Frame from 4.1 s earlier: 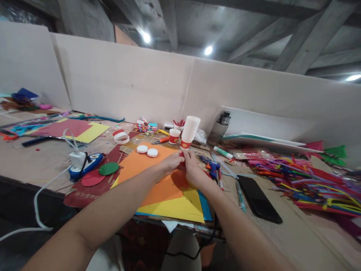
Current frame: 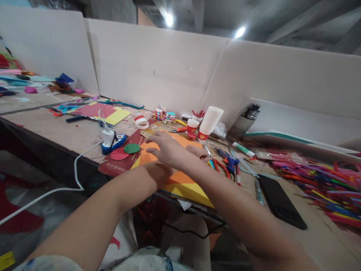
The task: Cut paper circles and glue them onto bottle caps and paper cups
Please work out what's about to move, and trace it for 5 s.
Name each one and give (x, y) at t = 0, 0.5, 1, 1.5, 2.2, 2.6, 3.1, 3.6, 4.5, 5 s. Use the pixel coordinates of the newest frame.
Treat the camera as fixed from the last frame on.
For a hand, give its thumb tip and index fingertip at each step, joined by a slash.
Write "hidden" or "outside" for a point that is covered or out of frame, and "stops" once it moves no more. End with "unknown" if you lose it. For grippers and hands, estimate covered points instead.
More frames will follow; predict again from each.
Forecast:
green paper circle: (132, 148) (129, 148) (175, 124) (180, 128) (171, 121) (177, 125) (187, 128) (198, 132) (199, 137) (202, 141)
small red paper circle: hidden hidden hidden hidden hidden (190, 131) (194, 134) (197, 137) stops
right hand: (146, 149)/(146, 144) (131, 153)/(132, 150) (179, 119)/(176, 123) (197, 130)/(197, 129) (191, 139)/(191, 139) (195, 134)/(192, 134) (198, 133)/(198, 134) (202, 135)/(202, 135) (202, 138)/(203, 141) (205, 134)/(209, 140)

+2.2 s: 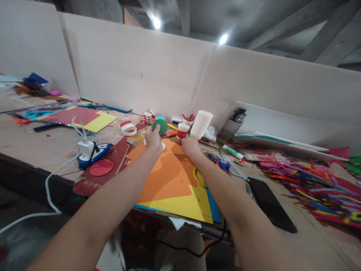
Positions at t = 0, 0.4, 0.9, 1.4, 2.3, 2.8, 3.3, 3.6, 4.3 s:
green paper circle: (160, 126) (167, 131) (177, 134) (188, 139) (189, 144) (193, 147) (122, 159) (102, 168) (104, 171)
small red paper circle: hidden (180, 136) (185, 140) (188, 144) (188, 146) (187, 143) (187, 149) (185, 148) (184, 144)
left hand: (160, 124)/(159, 124) (166, 129)/(167, 127) (182, 136)/(185, 137) (193, 144)/(190, 141) (194, 145)/(192, 145) (187, 141)/(190, 142) (189, 148)/(187, 146) (184, 147)/(187, 146) (182, 144)/(184, 140)
right hand: (182, 144)/(182, 143) (185, 138)/(183, 138) (189, 139)/(188, 139) (193, 141)/(193, 141) (193, 144)/(194, 147) (196, 140)/(200, 146) (125, 152)/(129, 156) (106, 159)/(106, 162) (185, 144)/(185, 145)

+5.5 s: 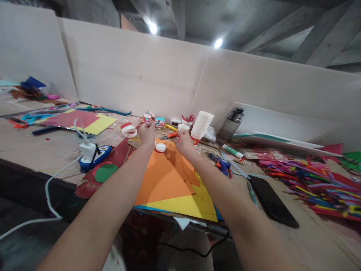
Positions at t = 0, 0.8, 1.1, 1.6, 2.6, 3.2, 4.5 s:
small red paper circle: (148, 123) (170, 136) (180, 142) (180, 144) (175, 133) (181, 136) hidden
white round cap: (161, 148) (178, 142) (186, 143) (188, 144) (174, 164) stops
left hand: (154, 124)/(155, 124) (169, 130)/(171, 134) (185, 133)/(188, 143) (182, 138)/(183, 140) (173, 130)/(178, 127) (183, 135)/(187, 129) (192, 148)/(191, 144)
right hand: (175, 140)/(176, 134) (174, 144)/(177, 139) (182, 148)/(183, 140) (184, 146)/(187, 143) (172, 170)/(171, 164) (187, 142)/(187, 142) (191, 144)/(196, 144)

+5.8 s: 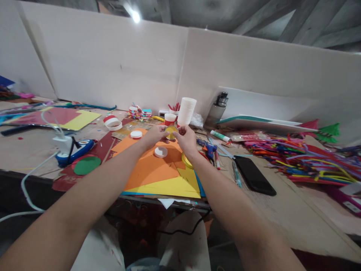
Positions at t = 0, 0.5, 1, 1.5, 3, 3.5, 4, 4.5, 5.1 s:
small red paper circle: hidden hidden hidden hidden hidden (170, 131) (169, 126) (169, 120) (173, 128)
yellow paper circle: (171, 132) (171, 135) (172, 132) (172, 134) (172, 126) (159, 120) (156, 120) (164, 125) hidden
left hand: (174, 133)/(174, 133) (176, 134)/(175, 135) (174, 129)/(175, 132) (173, 129)/(174, 133) (172, 125)/(175, 124) (156, 114)/(157, 119) (154, 112)/(154, 119) (162, 118)/(164, 121) (171, 126)/(173, 125)
right hand: (174, 132)/(177, 131) (173, 134)/(176, 130) (174, 136)/(173, 129) (174, 135)/(177, 130) (173, 128)/(177, 130) (170, 132)/(171, 128) (172, 130)/(172, 132) (174, 120)/(171, 120) (171, 134)/(171, 126)

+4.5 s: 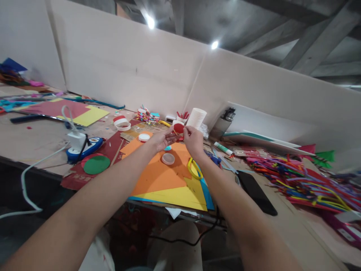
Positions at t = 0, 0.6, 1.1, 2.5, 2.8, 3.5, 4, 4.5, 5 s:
small red paper circle: (179, 129) (184, 138) (186, 137) (183, 155) stops
blue hot glue gun: (215, 160) (215, 160) (215, 160) hidden (224, 134) (203, 137) (203, 138) (205, 138) (206, 137)
left hand: (173, 126)/(175, 129) (183, 136)/(184, 135) (181, 133)/(180, 136) (176, 127)/(175, 130) (175, 127)/(176, 130) (177, 126)/(179, 130) stops
right hand: (184, 129)/(180, 129) (181, 143)/(182, 135) (182, 142)/(184, 132) unknown

